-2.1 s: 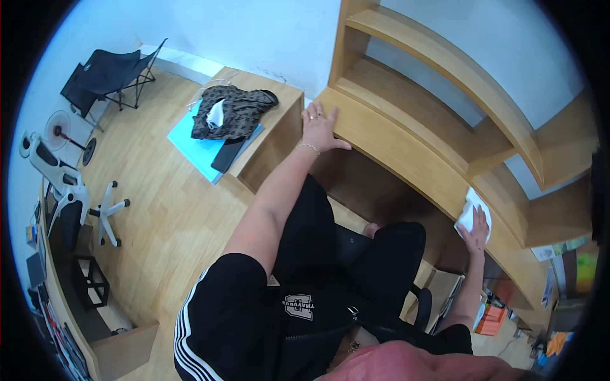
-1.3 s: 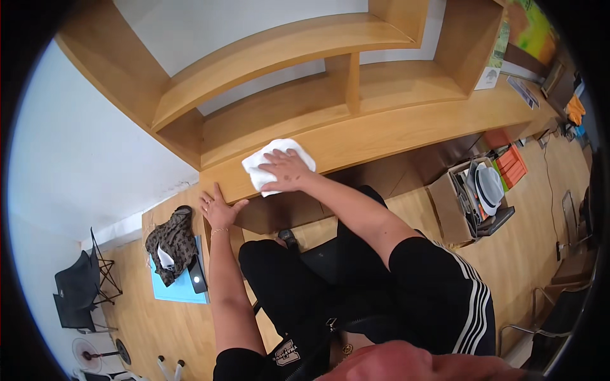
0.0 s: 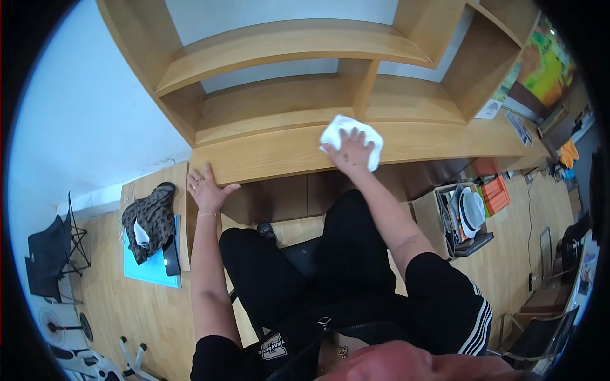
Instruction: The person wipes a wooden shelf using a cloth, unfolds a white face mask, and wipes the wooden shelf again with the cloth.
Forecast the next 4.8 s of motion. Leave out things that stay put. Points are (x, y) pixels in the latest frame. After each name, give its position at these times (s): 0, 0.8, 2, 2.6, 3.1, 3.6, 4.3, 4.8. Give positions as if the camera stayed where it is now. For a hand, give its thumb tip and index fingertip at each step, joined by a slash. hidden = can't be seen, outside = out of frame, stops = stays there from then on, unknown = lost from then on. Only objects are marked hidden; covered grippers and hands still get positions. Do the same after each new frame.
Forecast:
white cloth: (352, 142) (277, 157) (361, 138) (252, 157) (361, 145) (401, 136) (267, 148) (359, 139)
right hand: (325, 147)/(344, 129) (268, 185)/(260, 159) (344, 153)/(353, 128) (241, 184)/(237, 154) (354, 165)/(350, 139) (377, 136)/(395, 124) (258, 175)/(256, 145) (355, 161)/(353, 132)

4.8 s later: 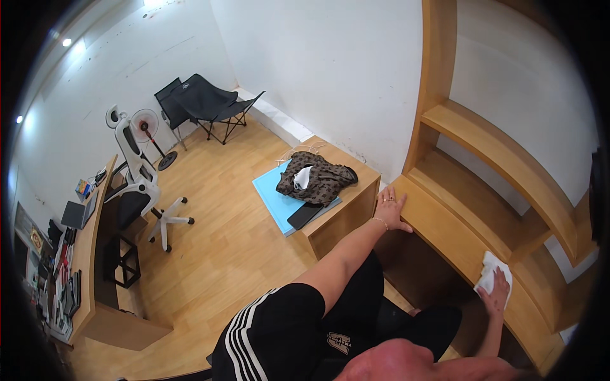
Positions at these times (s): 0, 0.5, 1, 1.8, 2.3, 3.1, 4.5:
white cloth: (495, 278) (518, 302) (461, 240) (489, 282) (501, 295) (440, 229) (476, 256)
right hand: (478, 291)/(496, 270) (507, 293)/(523, 293) (436, 239)/(458, 228) (472, 301)/(484, 276) (479, 310)/(498, 287) (418, 235)/(433, 217) (460, 250)/(481, 244)

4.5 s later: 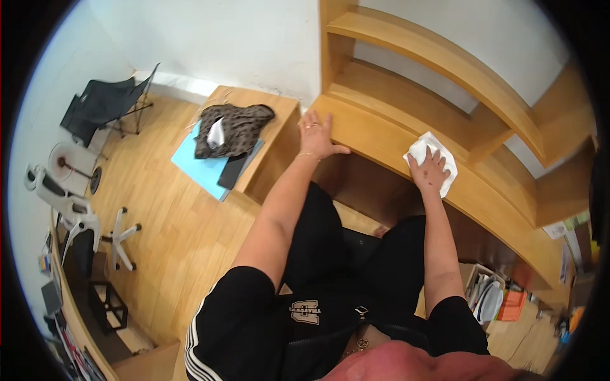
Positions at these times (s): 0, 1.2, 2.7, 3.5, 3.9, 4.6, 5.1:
white cloth: (431, 162) (470, 184) (392, 137) (483, 195) (437, 162) (418, 155) (489, 199)
right hand: (412, 158)/(433, 149) (458, 183)/(472, 171) (372, 143)/(386, 125) (469, 182)/(486, 183) (416, 156)/(435, 148) (401, 166)/(416, 145) (474, 194)/(492, 191)

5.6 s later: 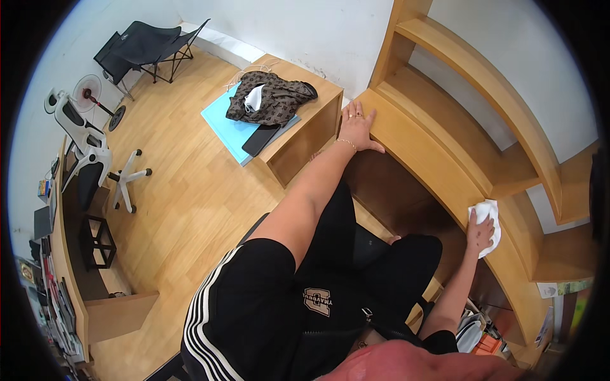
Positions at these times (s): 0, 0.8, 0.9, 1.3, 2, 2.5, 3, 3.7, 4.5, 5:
white cloth: (484, 226) (465, 200) (464, 198) (462, 198) (442, 185) (498, 237) (467, 202) (474, 209) (475, 214) (402, 142)
right hand: (473, 212)/(490, 215) (448, 191)/(468, 188) (447, 189)/(467, 187) (444, 189)/(465, 185) (424, 191)/(443, 171) (485, 227)/(501, 224) (449, 192)/(470, 189) (456, 209)/(473, 196) (463, 196)/(483, 201) (377, 140)/(396, 127)

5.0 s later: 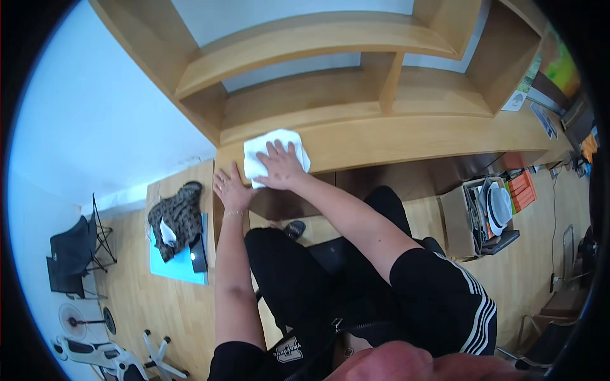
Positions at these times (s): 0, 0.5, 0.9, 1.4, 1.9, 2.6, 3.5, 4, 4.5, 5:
white cloth: (275, 156) (401, 128) (452, 132) (382, 133) (281, 157) (428, 129) (322, 148) (387, 133) (434, 131) (322, 140)
right hand: (257, 178)/(261, 150) (383, 142)/(390, 119) (433, 128)/(449, 120) (359, 140)/(375, 121) (269, 183)/(265, 153) (412, 136)/(423, 118) (305, 163)/(316, 136) (372, 148)/(375, 123) (413, 128)/(430, 118) (300, 156)/(313, 131)

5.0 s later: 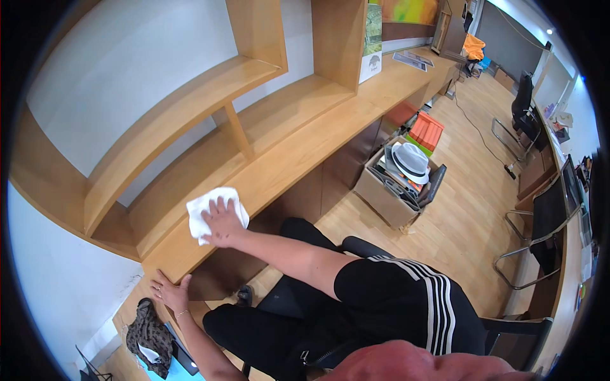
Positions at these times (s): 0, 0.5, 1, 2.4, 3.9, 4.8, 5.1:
white cloth: (216, 214) (243, 197) (301, 150) (240, 201) (290, 158) (289, 161) (284, 171)
right hand: (206, 238)/(205, 211) (240, 221)/(230, 198) (280, 164)/(288, 144) (239, 225)/(229, 200) (275, 173)/(283, 150) (279, 175)/(280, 154) (268, 183)/(278, 161)

